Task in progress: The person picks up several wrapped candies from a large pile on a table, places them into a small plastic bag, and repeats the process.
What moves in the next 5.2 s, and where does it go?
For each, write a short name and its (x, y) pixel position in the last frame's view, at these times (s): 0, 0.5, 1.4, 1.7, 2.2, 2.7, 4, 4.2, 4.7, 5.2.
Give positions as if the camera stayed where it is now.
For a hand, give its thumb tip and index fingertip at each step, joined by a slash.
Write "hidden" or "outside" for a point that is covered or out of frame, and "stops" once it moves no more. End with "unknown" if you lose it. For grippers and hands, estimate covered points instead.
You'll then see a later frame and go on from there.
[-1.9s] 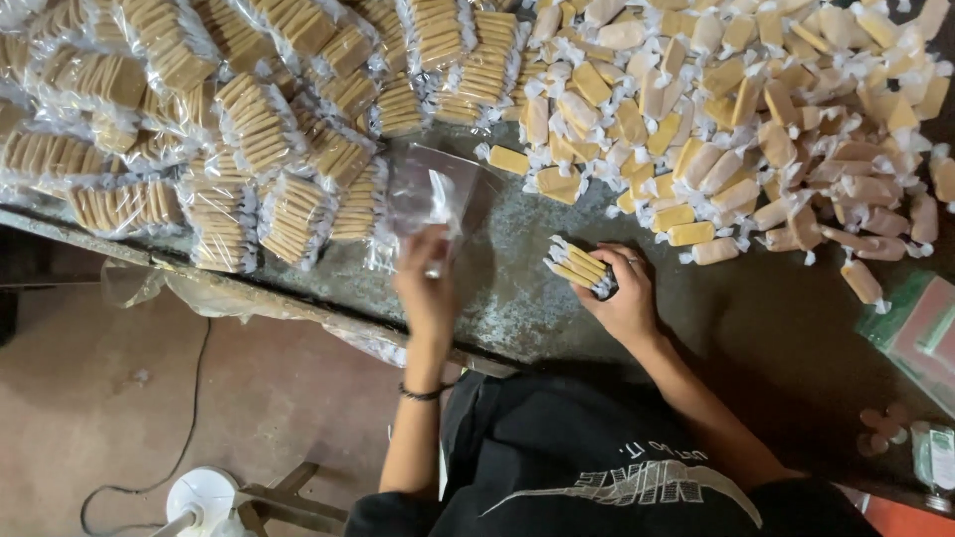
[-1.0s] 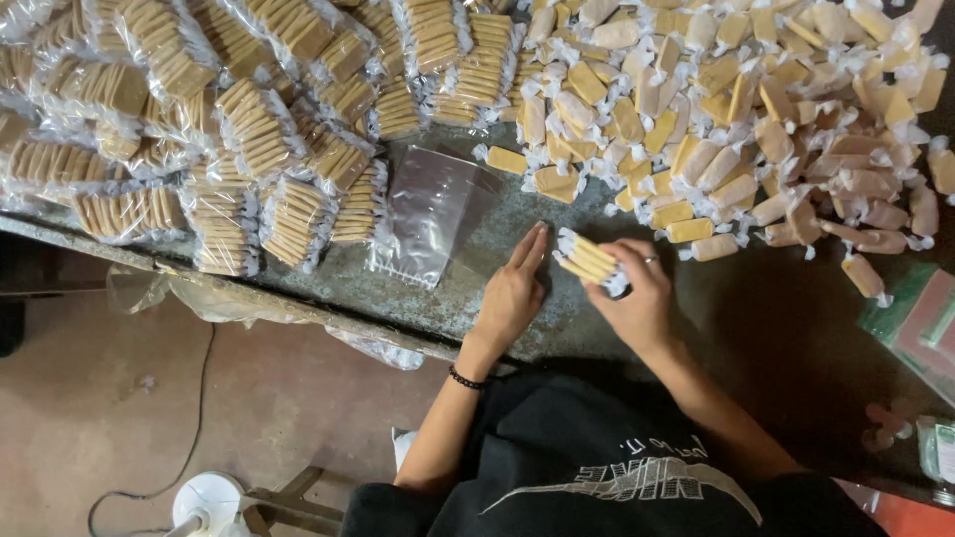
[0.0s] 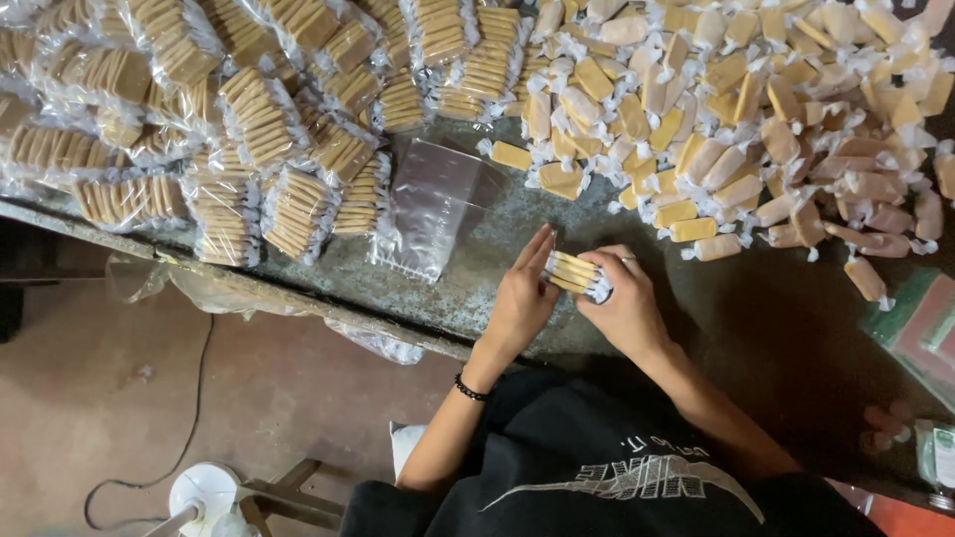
clear plastic bag: (507, 221) (532, 237) (584, 270) (598, 277) (585, 316) (579, 311) (415, 254) stops
stack of wrapped candies: (576, 274) (584, 286) (561, 266) (580, 267) (566, 316) (552, 307) (410, 279) stops
bunch of wrapped candies: hidden hidden hidden hidden hidden hidden (639, 269) (641, 272) (568, 298) (545, 303)
left hand: (545, 289)/(556, 236) (567, 311)/(614, 267) (596, 277)/(577, 269) (583, 268)/(569, 256) (565, 274)/(573, 294) (575, 302)/(570, 292) (390, 259)/(403, 254) stops
right hand: (581, 293)/(583, 256) (587, 306)/(593, 276) (564, 283)/(588, 259) (578, 281)/(597, 255) (583, 325)/(569, 280) (583, 319)/(572, 291) (656, 272)/(646, 247) (641, 277)/(639, 260) (574, 306)/(568, 272) (545, 311)/(536, 292)

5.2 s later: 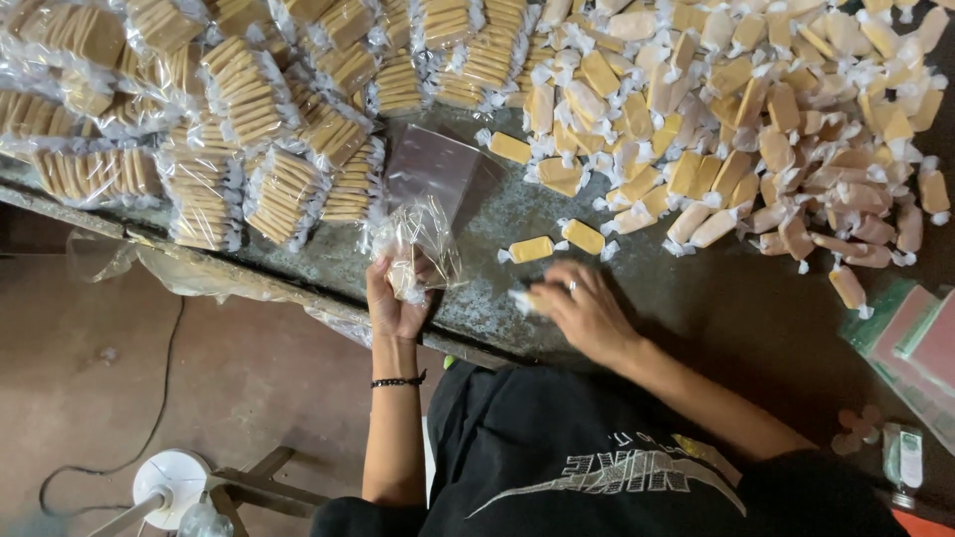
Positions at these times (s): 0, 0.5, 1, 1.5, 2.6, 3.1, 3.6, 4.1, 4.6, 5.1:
clear plastic bag: (416, 249) (418, 250) (544, 219) (543, 233) (593, 301) (597, 304) (603, 282) (485, 261) (425, 243) (431, 246)
stack of wrapped candies: (403, 273) (403, 275) (509, 236) (510, 245) (550, 292) (560, 294) (544, 291) hidden hidden hidden
bunch of wrapped candies: (540, 300) (551, 261) (552, 272) (593, 265) (613, 305) (600, 315) (579, 288) hidden hidden hidden
bunch of wrapped candies: hidden hidden hidden hidden hidden hidden hidden (668, 251) (656, 253) (690, 273)
left hand: (377, 249)/(403, 247) (386, 253)/(407, 245) (507, 212)/(517, 210) (511, 217)/(525, 214) (582, 280)/(576, 277) (594, 302)/(592, 287) (557, 287)/(571, 274) (462, 265)/(511, 254) (409, 261)/(453, 231) (416, 266)/(457, 234)
right hand: (540, 308)/(532, 289) (551, 270)/(558, 252) (552, 285)/(553, 247) (584, 278)/(600, 246) (617, 322)/(615, 282) (633, 320)/(623, 277) (678, 277)/(690, 270) (661, 245)/(669, 222) (664, 265)/(648, 244) (690, 280)/(689, 266)

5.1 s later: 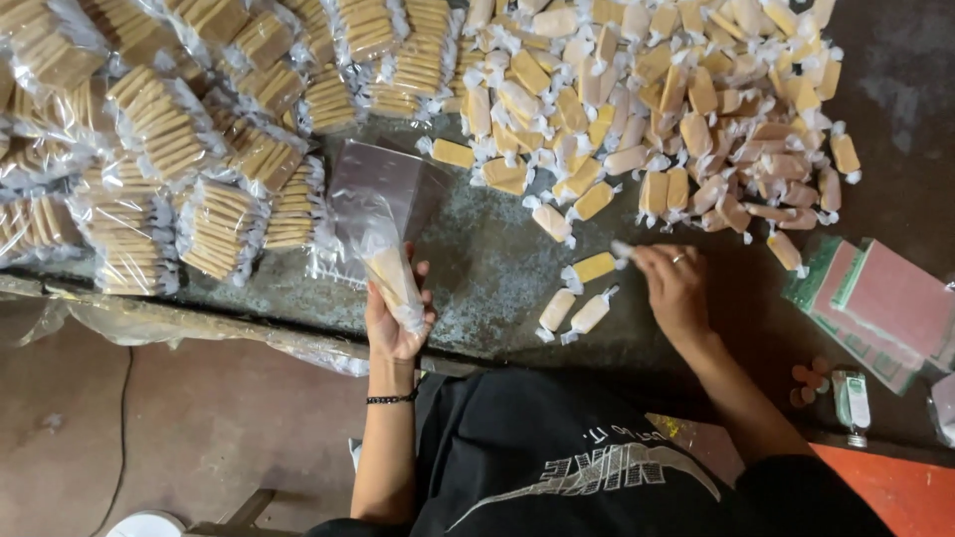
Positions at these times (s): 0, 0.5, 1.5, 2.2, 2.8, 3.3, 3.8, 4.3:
clear plastic bag: (382, 261) (387, 269) (410, 277) (468, 285) (520, 313) (534, 308) stops
stack of wrapped candies: hidden hidden hidden (427, 300) (478, 315) (480, 314) (486, 316) (485, 332)
bunch of wrapped candies: hidden hidden hidden (455, 293) (510, 314) (516, 310) (522, 311) (519, 320)
bunch of wrapped candies: (639, 257) (606, 262) (540, 324) (591, 244) (551, 324) (569, 311) (555, 303) (552, 307)
left hand: (369, 284)/(408, 246) (372, 287)/(410, 251) (381, 279)/(419, 263) (437, 291)/(449, 268) (498, 310)/(504, 301) (505, 312)/(512, 302) (505, 306)/(513, 283) (454, 316)/(511, 250)
right hand: (639, 263)/(636, 250) (611, 270)/(608, 249) (550, 337)/(534, 305) (580, 250)/(586, 220) (566, 345)/(529, 310) (593, 327)/(549, 266) (571, 286)/(542, 259) (581, 289)/(565, 277)

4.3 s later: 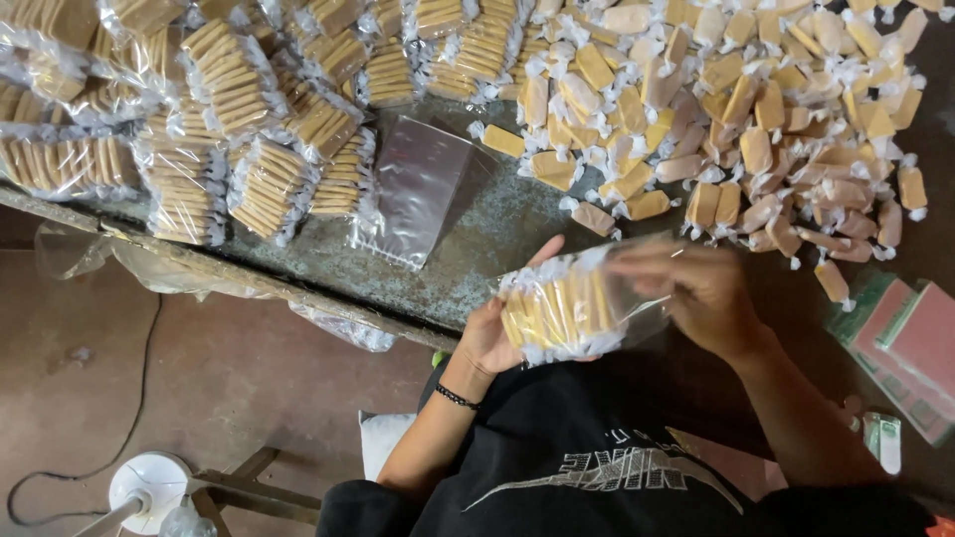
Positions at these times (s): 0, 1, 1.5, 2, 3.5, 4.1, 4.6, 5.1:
clear plastic bag: (575, 306) (582, 285) (573, 260) (571, 268) hidden hidden hidden hidden
clear plastic bag: hidden hidden hidden hidden (567, 329) (527, 298) (493, 274) (499, 253)
stack of wrapped candies: hidden hidden hidden hidden hidden (629, 258) (663, 310) (647, 295)
left hand: (495, 298)/(556, 239) (572, 281)/(573, 270) (553, 287)/(539, 265) (553, 292)/(561, 256) (556, 315)/(556, 261) (463, 250)/(471, 286) (424, 236)/(437, 262) (444, 234)/(454, 236)
right hand: (631, 286)/(614, 273) (602, 308)/(622, 248) (604, 284)/(606, 294) (605, 248)/(580, 256) (569, 275)/(543, 268) (612, 266)/(618, 234) (677, 312)/(660, 286) (647, 309)/(644, 298)

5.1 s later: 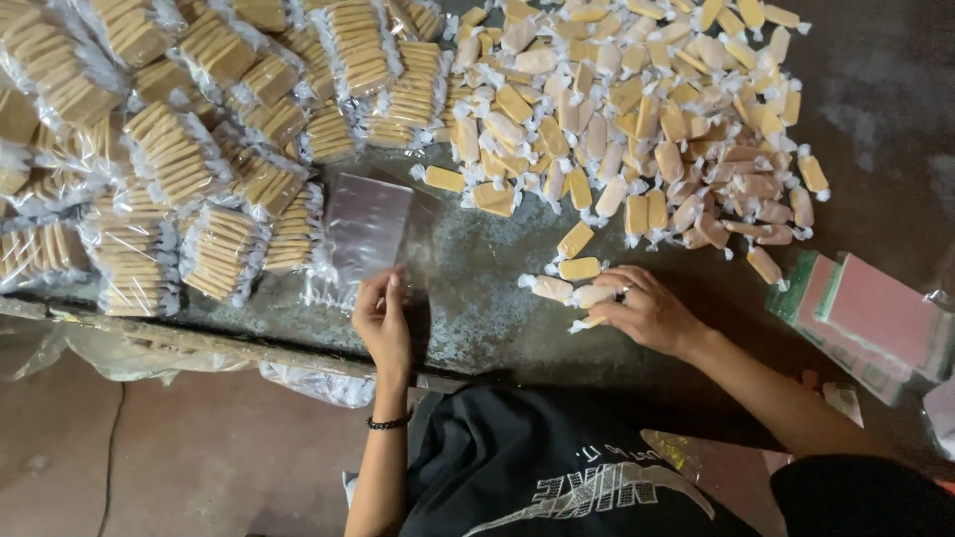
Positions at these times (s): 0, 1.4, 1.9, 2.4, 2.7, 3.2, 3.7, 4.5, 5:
clear plastic bag: (448, 283) (459, 274) (445, 233) (467, 226) (466, 228) (461, 217) (542, 238) (551, 274) (557, 278)
stack of wrapped candies: (597, 306) (571, 308) (535, 287) (541, 277) (545, 280) (558, 265) (542, 255) (537, 278) (527, 268)
left hand: (392, 273)/(402, 273) (399, 275)/(398, 276) (463, 269)/(477, 234) (521, 257)/(539, 237) (522, 257)/(538, 238) (507, 274)/(525, 240) (571, 328)/(600, 309) (516, 241)/(522, 253) (546, 293)/(542, 281)
right hand: (599, 319)/(595, 309) (573, 321)/(568, 295) (550, 303)/(546, 258) (542, 293)/(547, 250) (541, 297)/(550, 264) (562, 288)/(571, 258) (571, 280)/(570, 258) (545, 299)/(547, 263) (554, 275)/(559, 259)

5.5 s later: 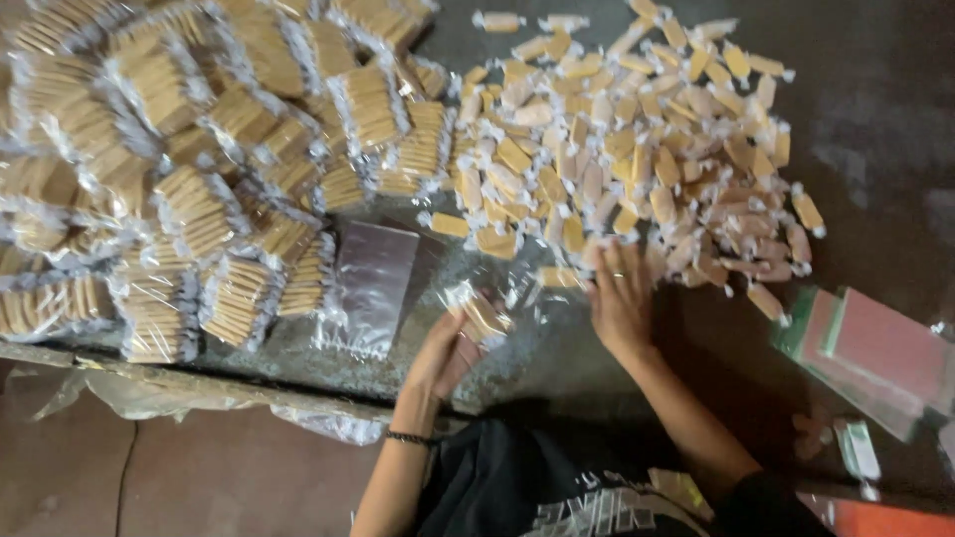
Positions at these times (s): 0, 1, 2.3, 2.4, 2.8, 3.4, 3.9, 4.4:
clear plastic bag: (492, 309) (441, 283) (443, 286) (442, 284) (456, 288) (503, 280) (530, 311) (527, 316)
stack of wrapped candies: (479, 316) (433, 310) (432, 313) (432, 310) (442, 308) (471, 294) (495, 316) (486, 321)
bunch of wrapped candies: (604, 257) (564, 307) (569, 314) (577, 301) (527, 309) (521, 325) (591, 321) (666, 307)
left hand: (474, 318)/(483, 307) (423, 302)/(439, 278) (424, 305)/(440, 279) (425, 305)/(442, 280) (437, 301)/(453, 281) (478, 286)/(481, 279) (504, 313)/(498, 275) (477, 317)/(488, 288)
right hand: (589, 280)/(594, 250) (567, 285)/(565, 282) (565, 323)/(571, 311) (577, 319)/(583, 296) (537, 326)/(528, 309) (519, 337)/(520, 308) (596, 331)/(582, 301) (658, 321)/(672, 278)

